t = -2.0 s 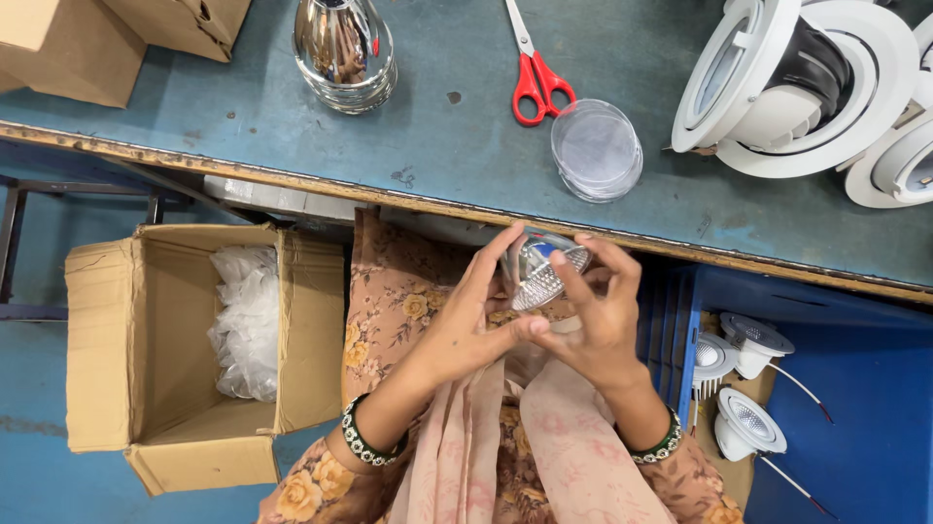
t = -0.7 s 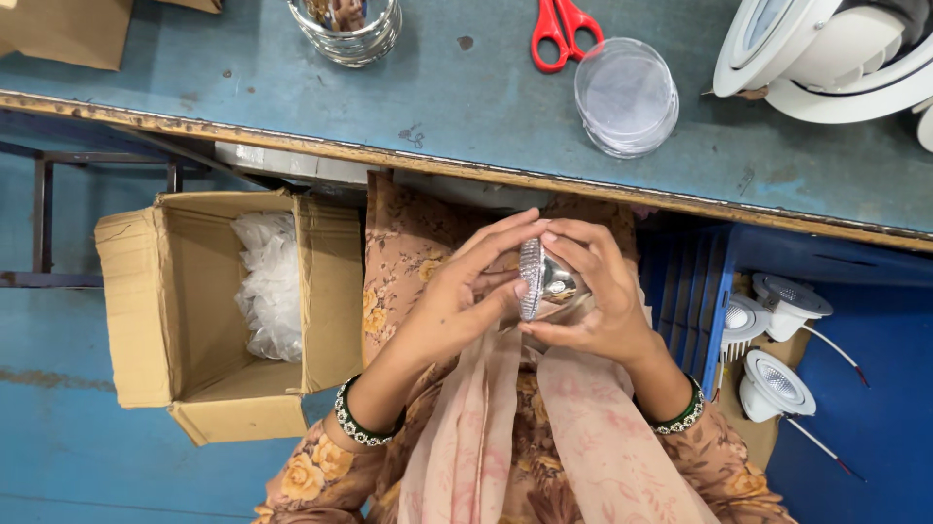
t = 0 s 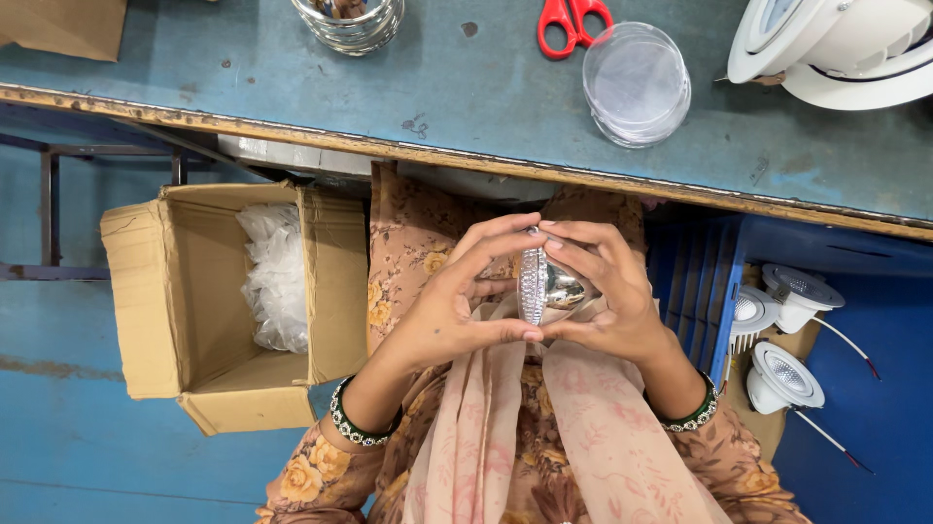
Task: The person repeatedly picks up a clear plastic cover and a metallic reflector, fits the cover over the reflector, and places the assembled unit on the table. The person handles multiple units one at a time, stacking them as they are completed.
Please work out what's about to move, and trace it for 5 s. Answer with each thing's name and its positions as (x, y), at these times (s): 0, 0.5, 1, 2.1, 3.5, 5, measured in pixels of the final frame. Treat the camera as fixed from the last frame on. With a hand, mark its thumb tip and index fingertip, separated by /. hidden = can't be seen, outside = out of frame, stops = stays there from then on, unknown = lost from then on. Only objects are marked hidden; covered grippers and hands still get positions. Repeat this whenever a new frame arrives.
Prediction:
metallic reflector cup: (553, 284) (550, 282) (535, 264) (564, 251) (558, 247) (566, 270)
clear round plastic cover: (532, 282) (530, 281) (525, 264) (564, 248) (558, 241) (570, 288)
left hand: (535, 341)/(540, 240) (536, 342)/(541, 241) (541, 309)/(546, 213) (550, 296)/(554, 258) (543, 282)/(548, 254) (545, 301)/(552, 236)
right hand: (532, 336)/(548, 244) (532, 332)/(546, 249) (525, 302)/(549, 221) (573, 302)/(578, 260) (562, 291)/(577, 229) (565, 300)/(557, 249)

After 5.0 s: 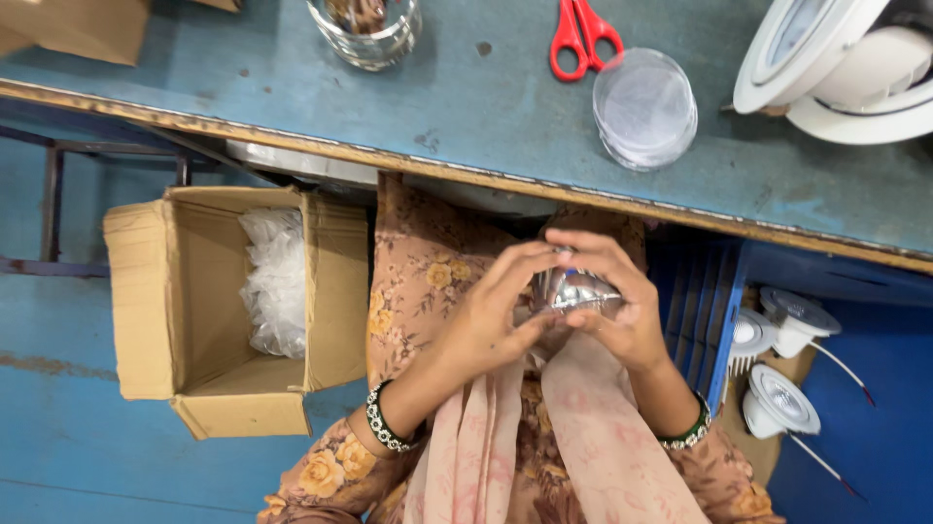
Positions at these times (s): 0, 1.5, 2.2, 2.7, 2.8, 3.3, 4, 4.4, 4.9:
metallic reflector cup: (574, 288) outside outside outside outside stops
metallic reflector cup: (363, 17) (363, 17) (363, 17) (363, 17) (363, 17) outside outside outside (481, 68)
left hand: (553, 317)/(561, 254) outside outside outside outside outside (395, 3)/outside outside (436, 37)/(506, 31)
right hand: (573, 318)/(566, 267) (725, 151)/(745, 139) (699, 146)/(721, 132) (695, 151)/(724, 134) (697, 152)/(725, 134) (697, 158)/(725, 139) (694, 160)/(720, 140) (695, 158)/(723, 138) (665, 151)/(706, 112)

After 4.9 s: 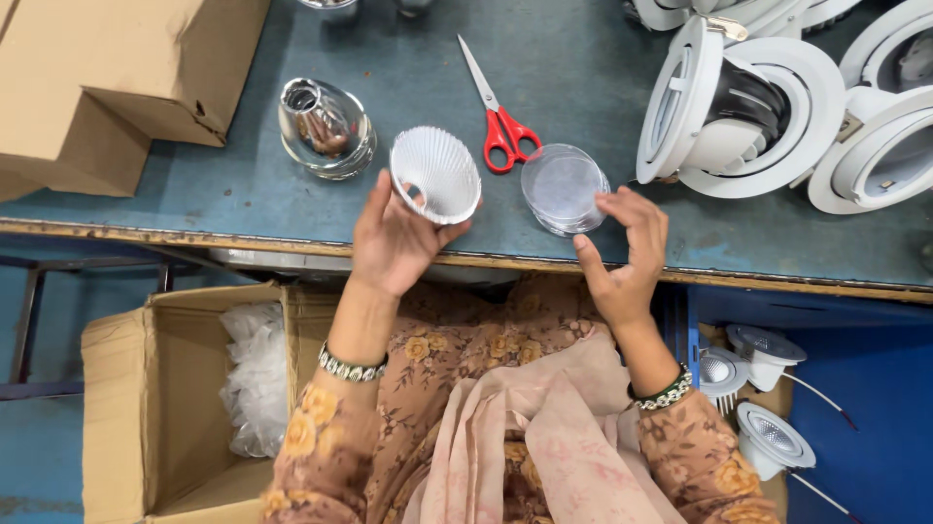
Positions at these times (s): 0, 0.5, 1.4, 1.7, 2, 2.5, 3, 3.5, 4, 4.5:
metallic reflector cup: (434, 175) (434, 171) (429, 179) (431, 202) (446, 295) (456, 318) (480, 321) (502, 331) stops
clear round plastic cover: (563, 183) (568, 182) (569, 181) (597, 232) (546, 318) (527, 336) (540, 330) (537, 335) (542, 338) (542, 340)
left hand: (383, 171)/(439, 157) (380, 173)/(438, 156) (373, 179)/(434, 160) (376, 207)/(437, 184) (398, 287)/(465, 272) (408, 308)/(475, 295) (425, 310)/(477, 291) (508, 354)/(502, 298) (515, 361)/(504, 300) (515, 361)/(507, 303)
right hand: (577, 233)/(601, 202) (534, 219)/(570, 147) (537, 214)/(588, 140) (662, 254)/(603, 198) (590, 282)/(543, 286) (524, 351)/(519, 290) (546, 351)/(526, 286) (535, 370)/(537, 290) (536, 386)/(539, 309) (533, 390)/(536, 313)

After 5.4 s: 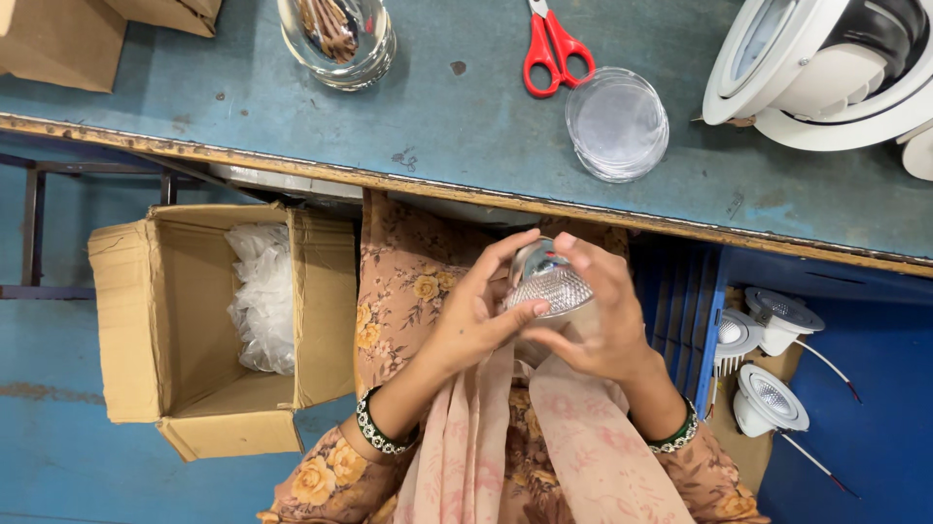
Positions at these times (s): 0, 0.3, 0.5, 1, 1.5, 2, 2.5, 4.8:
clear round plastic cover: (551, 295) (566, 304) (565, 306) (559, 306) (536, 302) (552, 314) (551, 315) hidden
left hand: (547, 309)/(535, 232) (558, 329)/(547, 248) (558, 327)/(546, 251) (557, 325)/(541, 250) (555, 316)/(523, 240) (561, 330)/(536, 250) (564, 332)/(537, 255) unknown
right hand: (528, 329)/(581, 255) (573, 308)/(582, 270) (573, 309)/(580, 275) (566, 302)/(572, 272) (566, 289)/(563, 269) (553, 315)/(561, 285) (554, 313)/(558, 288) (692, 142)/(714, 122)

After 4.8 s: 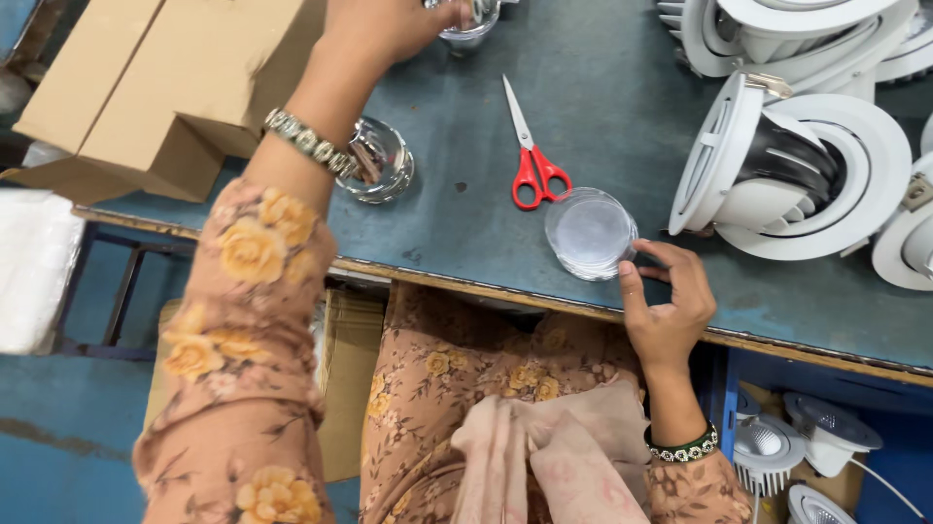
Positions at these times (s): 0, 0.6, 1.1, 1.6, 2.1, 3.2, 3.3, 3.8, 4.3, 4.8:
metallic reflector cup: (370, 156) (360, 133) (356, 99) (356, 117) (336, 114) (474, 205) (479, 218) (520, 350) (529, 355) (529, 360)
clear round plastic cover: (590, 230) (590, 230) (590, 230) (590, 230) (580, 218) (604, 222) (603, 244) (553, 351) (552, 356) (553, 360)
right hand: (624, 257)/(640, 242) (625, 260)/(639, 245) (595, 268)/(623, 238) (590, 266)/(620, 236) (586, 267)/(618, 233) (552, 267)/(594, 197) (555, 299)/(596, 221) (540, 387)/(542, 307) (544, 399)/(540, 320) (543, 407)/(539, 326)

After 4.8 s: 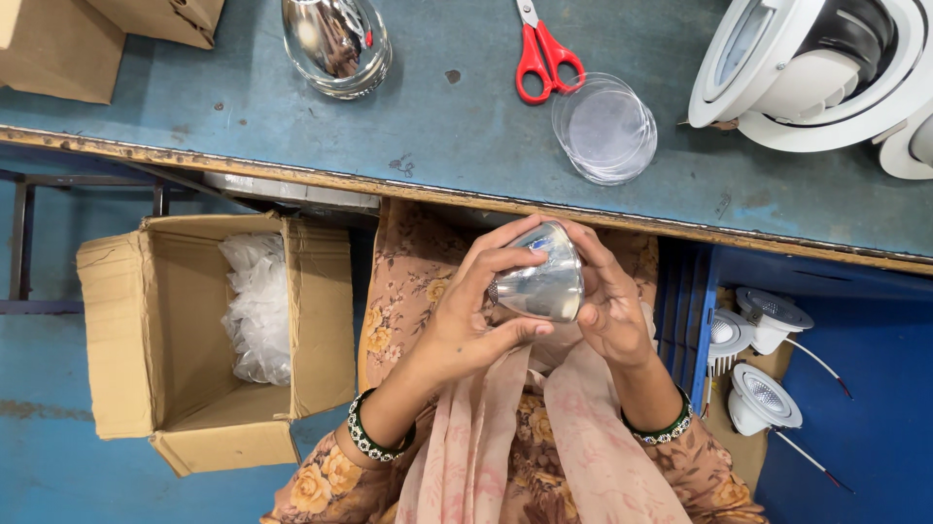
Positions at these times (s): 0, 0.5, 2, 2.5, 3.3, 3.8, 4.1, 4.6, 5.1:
metallic reflector cup: (539, 272) (539, 274) (528, 287) (522, 298) (525, 277) stops
clear round plastic cover: (574, 269) (557, 282) (534, 314) (523, 301) (523, 279) (519, 285) stops
left hand: (551, 331)/(540, 256) (536, 349)/(528, 247) (529, 328)/(529, 279) (510, 306)/(509, 249) (529, 330)/(547, 262) (533, 342)/(532, 253) stops
right hand: (586, 317)/(571, 231) (525, 324)/(572, 243) (547, 318)/(550, 294) (598, 274)/(515, 239) (571, 251)/(530, 243) (557, 289)/(536, 241) (559, 292)/(536, 242) (551, 296)/(533, 242) (551, 297)/(534, 240)

